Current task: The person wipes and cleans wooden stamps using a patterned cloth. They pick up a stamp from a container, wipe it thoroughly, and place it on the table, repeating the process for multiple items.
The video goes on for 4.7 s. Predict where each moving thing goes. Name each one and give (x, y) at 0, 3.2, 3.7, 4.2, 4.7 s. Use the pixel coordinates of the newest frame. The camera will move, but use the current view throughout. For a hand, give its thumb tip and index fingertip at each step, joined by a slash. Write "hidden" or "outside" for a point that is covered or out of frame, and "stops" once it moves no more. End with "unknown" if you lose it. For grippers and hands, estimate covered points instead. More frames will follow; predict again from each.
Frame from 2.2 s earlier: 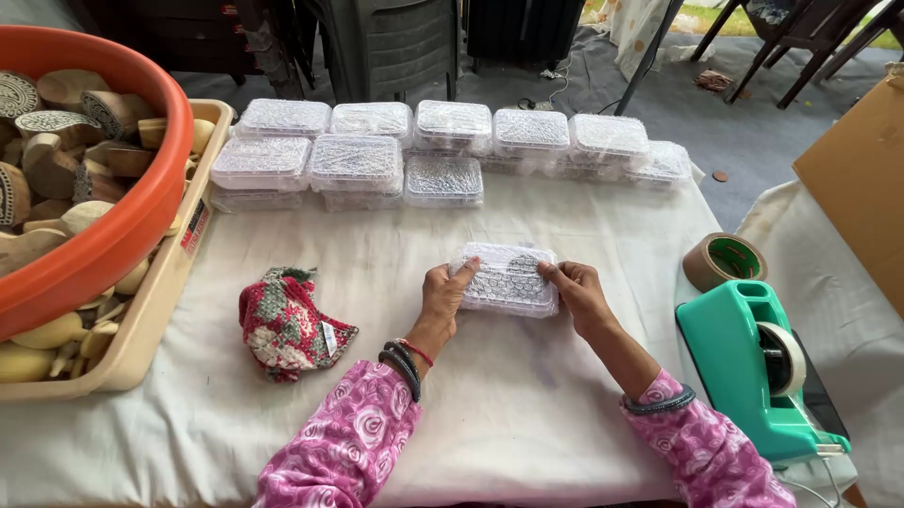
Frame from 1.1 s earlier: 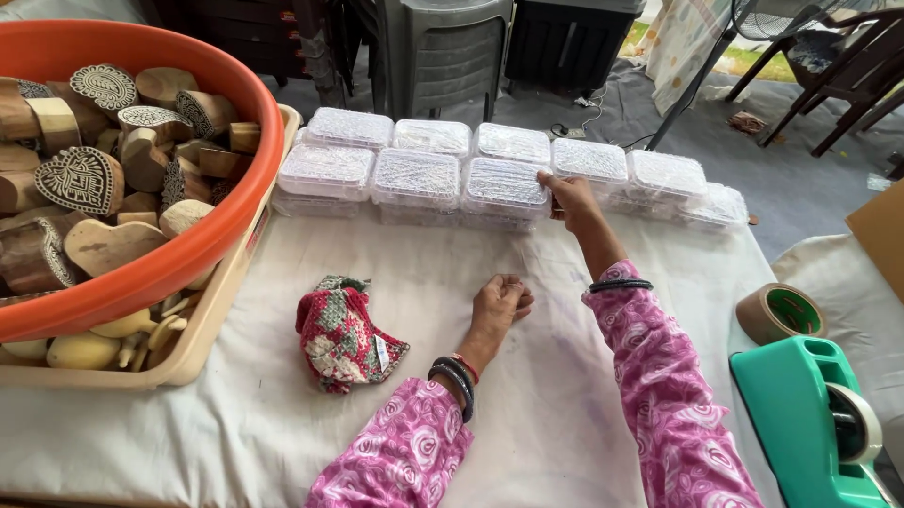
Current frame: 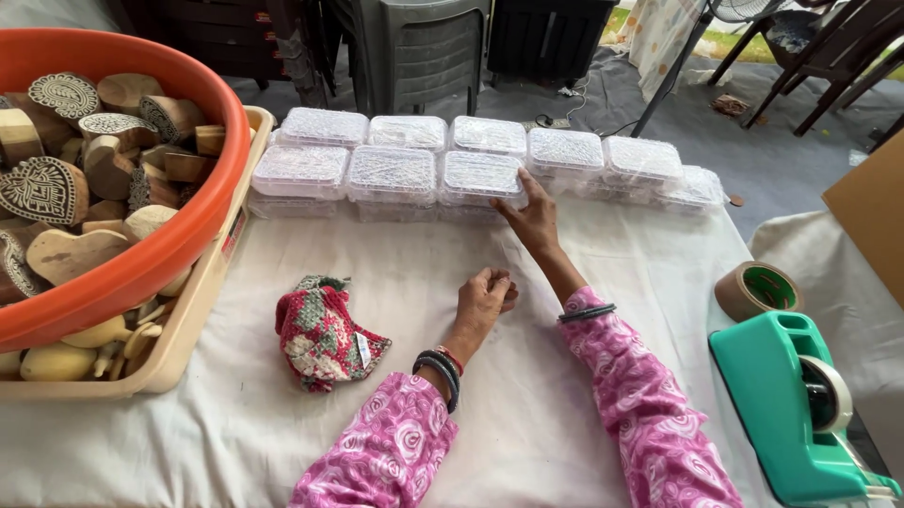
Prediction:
right hand: (490, 201)/(521, 164) (557, 319)/(558, 301) stops

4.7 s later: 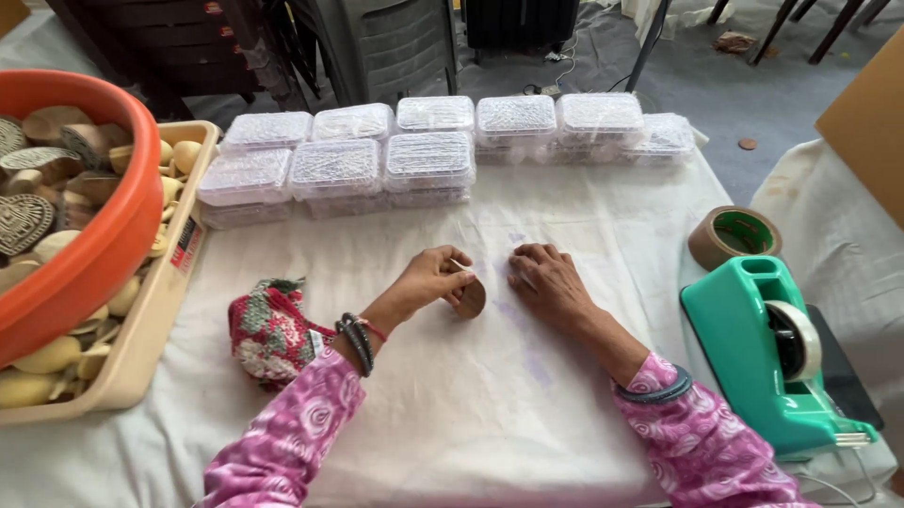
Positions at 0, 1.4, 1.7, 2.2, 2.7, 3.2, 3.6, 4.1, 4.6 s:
red, green and white knitted cloth: (271, 333) (470, 290) (524, 245) (491, 272) (492, 267) (489, 262) (495, 281) (499, 279) (531, 236)
carved wooden paisley stamp: (469, 296) hidden (491, 280) (476, 278) (490, 292) (487, 289) (487, 283) (488, 275) (488, 267)
left hand: (470, 272)/(469, 261) (443, 255)/(446, 229) (485, 244)/(465, 198) (499, 299)/(462, 222) (514, 310)/(470, 226) (515, 313)/(466, 224) (516, 313)/(464, 222) (515, 311)/(462, 223) (508, 293)/(455, 214)
right hand: (512, 281)/(512, 261) (484, 318)/(508, 242) (541, 266)/(540, 234) (517, 297)/(496, 263) (504, 290)/(495, 251) (507, 285)/(497, 259) (522, 306)/(504, 283) (526, 307)/(504, 281) (533, 237)/(532, 223)

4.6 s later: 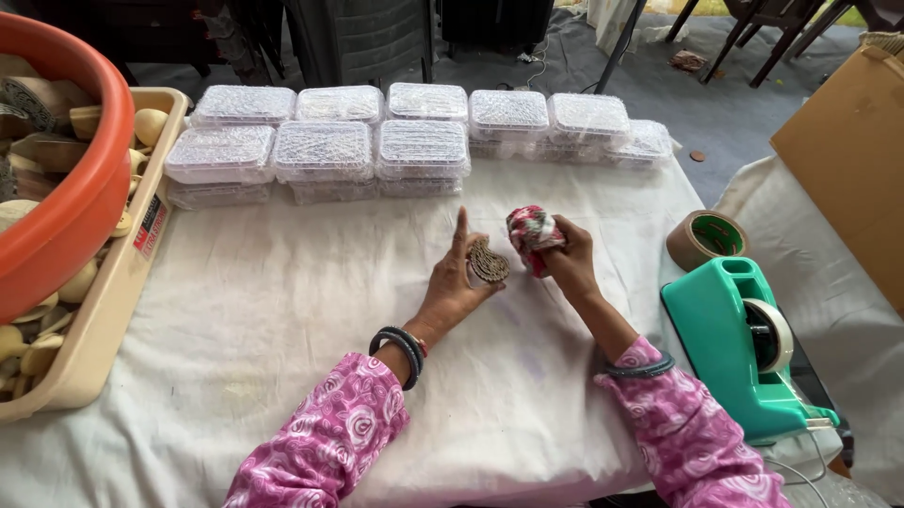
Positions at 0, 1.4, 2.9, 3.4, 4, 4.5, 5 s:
red, green and white knitted cloth: (533, 236) (508, 254) (531, 239) (521, 253) (520, 258) (512, 258) (526, 249)
carved wooden paisley stamp: (487, 264) (474, 254) (478, 267) (485, 264) (503, 281) (481, 256) (494, 258)
left hand: (505, 291)/(459, 208) (498, 278)/(472, 228) (485, 281)/(465, 211) (496, 281)/(487, 236) (493, 294)/(496, 246) (497, 271)/(473, 251) (487, 264)/(488, 236)
right hand: (529, 237)/(529, 223) (506, 266)/(502, 247) (523, 249)/(526, 228) (515, 257)/(511, 237) (517, 252)/(505, 246) (497, 275)/(506, 237) (521, 259)/(523, 231)

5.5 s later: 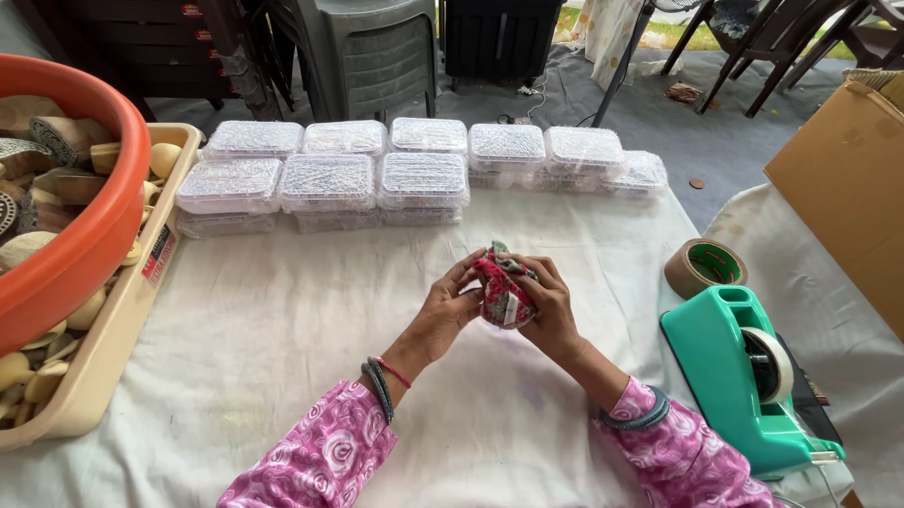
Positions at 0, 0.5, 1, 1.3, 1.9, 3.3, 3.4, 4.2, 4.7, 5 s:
red, green and white knitted cloth: (504, 289) (499, 294) (495, 300) (486, 303) (482, 314) (501, 318) (519, 287) (505, 301) (526, 282) (532, 274)
carved wooden paisley stamp: (487, 283) (480, 285) (474, 286) (469, 281) (458, 268) (470, 258) (476, 260) (477, 274) stops
left hand: (483, 290)/(486, 251) (485, 291)/(484, 249) (498, 317)/(493, 260) (499, 316)/(491, 263) (483, 294)/(465, 244) (472, 278)/(452, 263) (476, 282)/(458, 265) (471, 278)/(480, 252) (466, 278)/(476, 252) (469, 279)/(480, 258)
right hand: (495, 302)/(496, 267) (495, 304)/(495, 272) (502, 303)/(495, 286) (499, 312)/(486, 293) (504, 317)/(485, 298) (509, 305)/(500, 286) (524, 285)/(520, 254) (511, 297)/(502, 273) (543, 278)/(540, 255) (541, 274)/(534, 250)

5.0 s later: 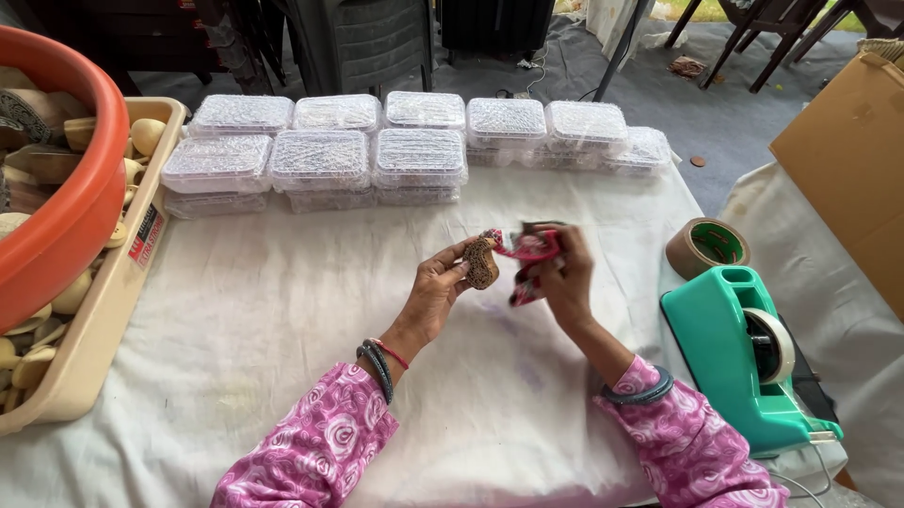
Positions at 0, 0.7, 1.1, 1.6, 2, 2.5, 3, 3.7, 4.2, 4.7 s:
red, green and white knitted cloth: (533, 257) (517, 292) (496, 308) (510, 282) (508, 283) (497, 275) (506, 277) (521, 298) (521, 281) (519, 281)
carved wooden paisley stamp: (479, 262) (489, 271) (465, 254) (475, 271) (473, 272) (471, 272) (472, 265) (488, 285) (492, 260) (495, 269)
left hand: (468, 261)/(480, 240) (503, 300)/(496, 243) (480, 268)/(470, 240) (492, 286)/(474, 245) (492, 288)/(476, 247) (492, 287)/(477, 247) (490, 283)/(475, 241) (494, 304)/(474, 233) (484, 265)/(494, 253) (503, 292)/(490, 239)
right hand: (542, 257)/(535, 232) (514, 267)/(510, 249) (503, 298)/(487, 273) (518, 283)/(501, 250) (506, 280)/(495, 255) (502, 292)/(485, 268) (515, 285)/(494, 265) (519, 283)/(492, 261) (522, 274)/(510, 243) (515, 264)/(509, 246)

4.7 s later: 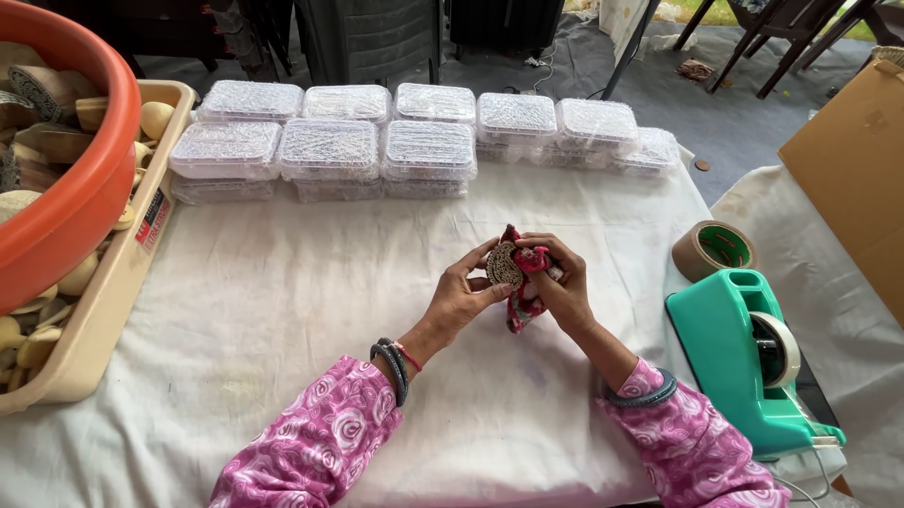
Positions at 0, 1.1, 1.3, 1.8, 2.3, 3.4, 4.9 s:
red, green and white knitted cloth: (527, 279) (521, 271) (508, 270) (487, 286) (500, 264) (527, 279) (491, 277)
carved wooden paisley stamp: (503, 267) (498, 244) (488, 237) (476, 231) (472, 250) (501, 268) (471, 288)
left hand: (511, 289)/(498, 236) (482, 250)/(481, 251) (476, 247)/(474, 247) (463, 243)/(455, 235) (482, 255)/(468, 243) (510, 287)/(503, 230) (493, 315)/(475, 233)
right hand: (523, 262)/(518, 244) (518, 267)/(526, 229) (510, 277)/(512, 229) (497, 298)/(483, 272) (509, 278)/(493, 241) (535, 277)/(526, 242) (504, 302)/(495, 261)

